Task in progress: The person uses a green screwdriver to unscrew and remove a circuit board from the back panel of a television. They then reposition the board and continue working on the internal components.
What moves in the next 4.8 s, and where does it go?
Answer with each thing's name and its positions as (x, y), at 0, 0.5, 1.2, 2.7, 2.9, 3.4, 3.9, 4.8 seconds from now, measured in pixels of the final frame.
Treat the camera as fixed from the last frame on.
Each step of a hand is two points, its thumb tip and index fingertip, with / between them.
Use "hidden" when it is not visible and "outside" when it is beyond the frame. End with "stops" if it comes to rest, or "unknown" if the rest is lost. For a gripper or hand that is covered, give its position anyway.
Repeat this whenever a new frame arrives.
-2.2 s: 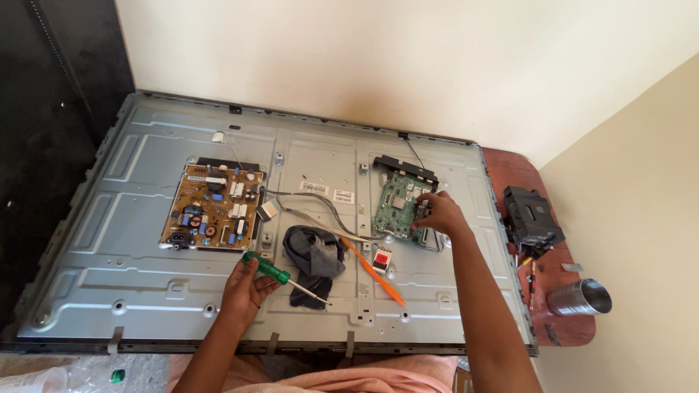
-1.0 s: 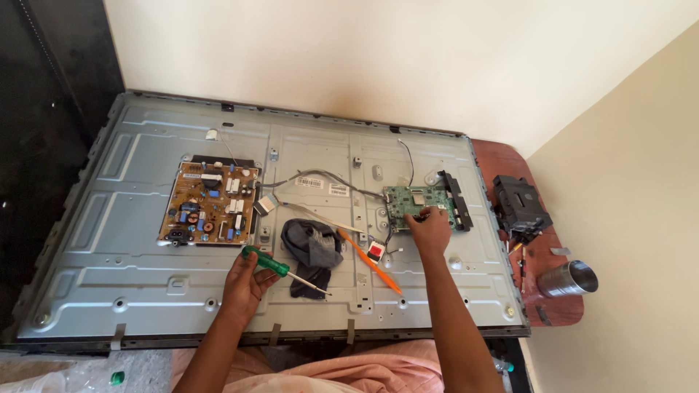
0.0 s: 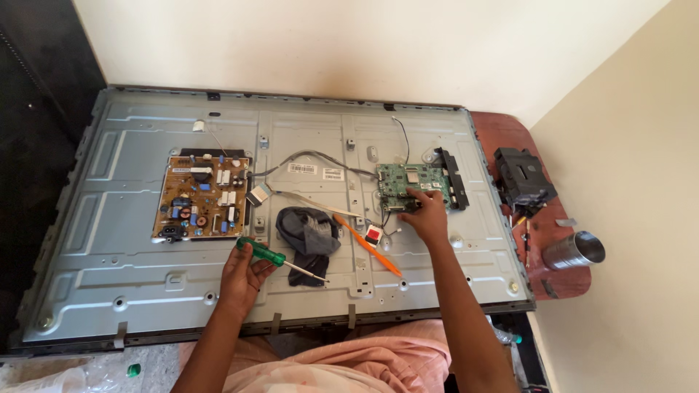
right hand: (400, 218)/(409, 190) (399, 211)/(410, 191) (395, 210)/(405, 189) (466, 215)/(467, 198) (459, 212)/(466, 198) (454, 209)/(461, 197) (452, 205)/(459, 195) (367, 210)/(367, 207)

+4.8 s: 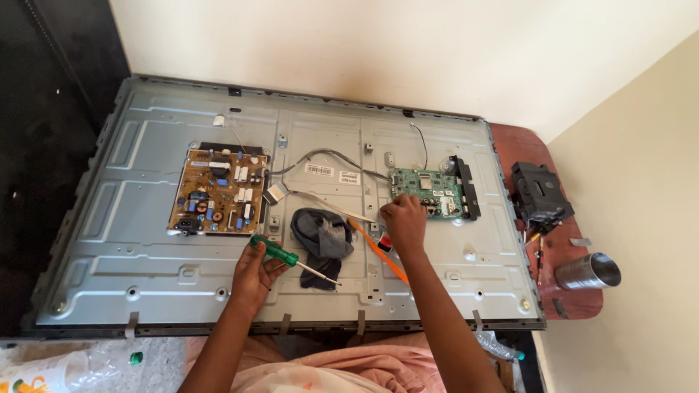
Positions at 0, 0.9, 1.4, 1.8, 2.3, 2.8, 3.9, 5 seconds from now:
right hand: (384, 213)/(383, 210) (405, 206)/(409, 202) (400, 215)/(403, 210) (402, 215)/(405, 210) (401, 215)/(402, 210) (403, 210)/(405, 203) stops

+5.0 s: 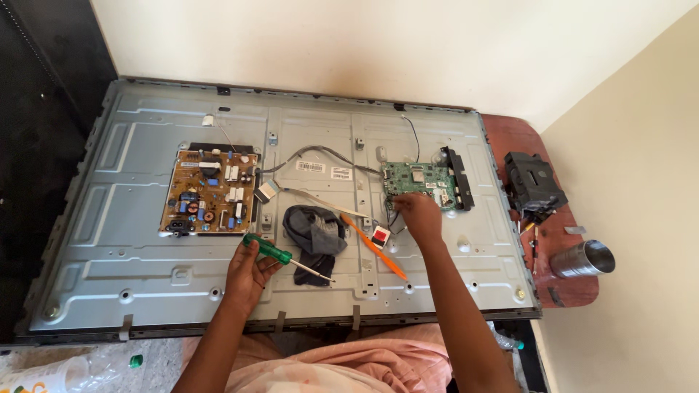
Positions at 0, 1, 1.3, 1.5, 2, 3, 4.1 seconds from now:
green-handled screwdriver: (283, 258) (428, 185) (419, 184) (421, 183) (420, 182) (407, 183) (410, 181)
left hand: (254, 244)/(260, 237) (331, 261)/(326, 235) (325, 264)/(323, 240) (325, 265)/(324, 239) (326, 264)/(324, 239) (359, 217)/(353, 190) (391, 205)/(395, 179)
right hand: (397, 205)/(396, 199) (418, 185)/(427, 174) (411, 188)/(417, 176) (413, 186)/(420, 174) (412, 186)/(418, 173) (393, 185)/(414, 180) (398, 182)/(417, 177)

